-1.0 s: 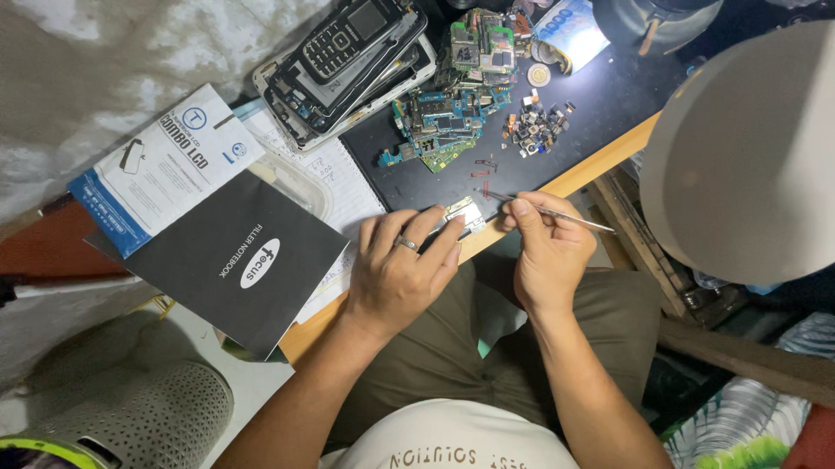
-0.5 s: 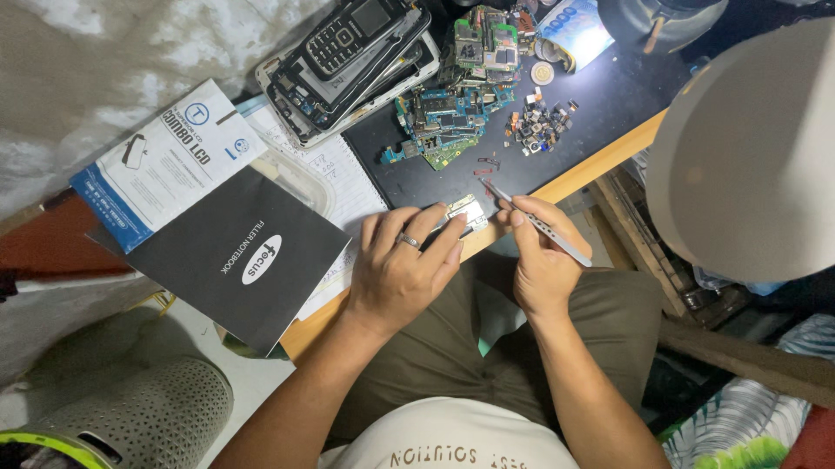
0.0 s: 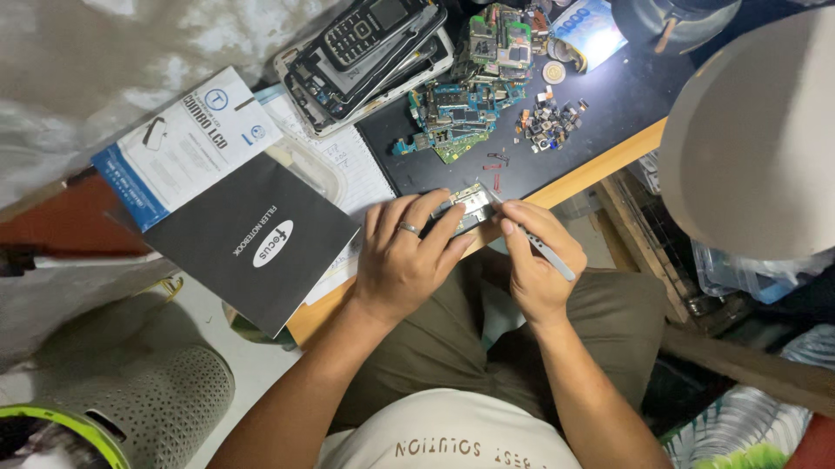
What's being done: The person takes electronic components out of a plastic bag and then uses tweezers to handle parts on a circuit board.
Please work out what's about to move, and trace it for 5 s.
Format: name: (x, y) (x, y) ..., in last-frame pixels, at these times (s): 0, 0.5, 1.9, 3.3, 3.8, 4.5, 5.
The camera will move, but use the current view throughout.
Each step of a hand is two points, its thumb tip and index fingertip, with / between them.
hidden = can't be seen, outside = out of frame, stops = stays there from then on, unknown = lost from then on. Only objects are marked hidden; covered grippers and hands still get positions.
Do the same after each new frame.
metal tweezers: (531, 237) (484, 252) (507, 262) hidden hidden (485, 210) (481, 221)
left hand: (465, 234)/(459, 206) (447, 228)/(463, 224) (294, 426)/(288, 418) (445, 343)/(442, 311) (477, 292)/(471, 273) (458, 235)/(448, 216) (454, 230)/(446, 217)
right hand: (507, 223)/(510, 207) (486, 270)/(480, 265) (504, 259)/(499, 249) (377, 403)/(367, 410) (395, 379)/(396, 399) (480, 211)/(477, 190) (473, 215)/(470, 198)

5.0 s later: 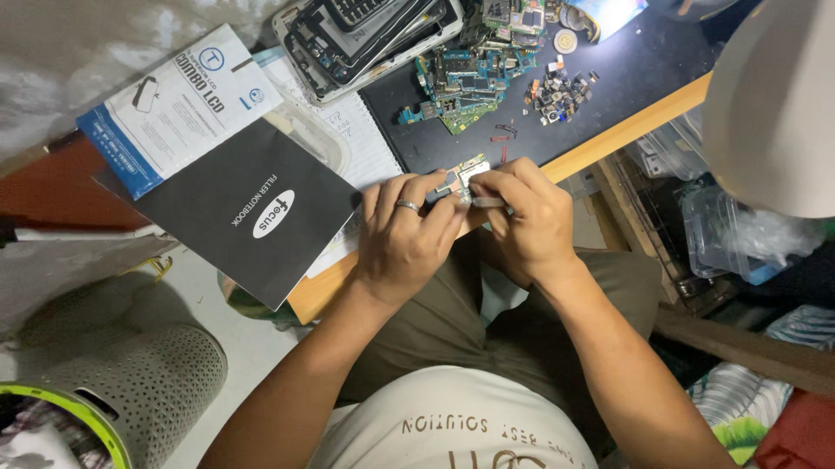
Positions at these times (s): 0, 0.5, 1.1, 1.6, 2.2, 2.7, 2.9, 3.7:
metal tweezers: (489, 202) (491, 191) (440, 258) (384, 331) (486, 204) (531, 193) (529, 208) (577, 170)
small green circuit board with silver shield: (462, 180) (463, 185) (468, 180) (468, 177) (481, 178) (484, 177) (481, 180) (505, 67)
left hand: (460, 211)/(454, 197) (461, 209)/(446, 176) (459, 206)/(457, 178) (461, 211)/(458, 176) (462, 208)/(464, 178) (464, 209)/(460, 183) (465, 204)/(458, 176) (479, 106)/(485, 65)
right hand: (481, 196)/(479, 178) (489, 184)/(489, 179) (254, 411)/(254, 390) (393, 307)/(367, 287) (490, 210)/(491, 166) (532, 196)/(533, 187) (528, 207)/(528, 200) (571, 180)/(566, 162)

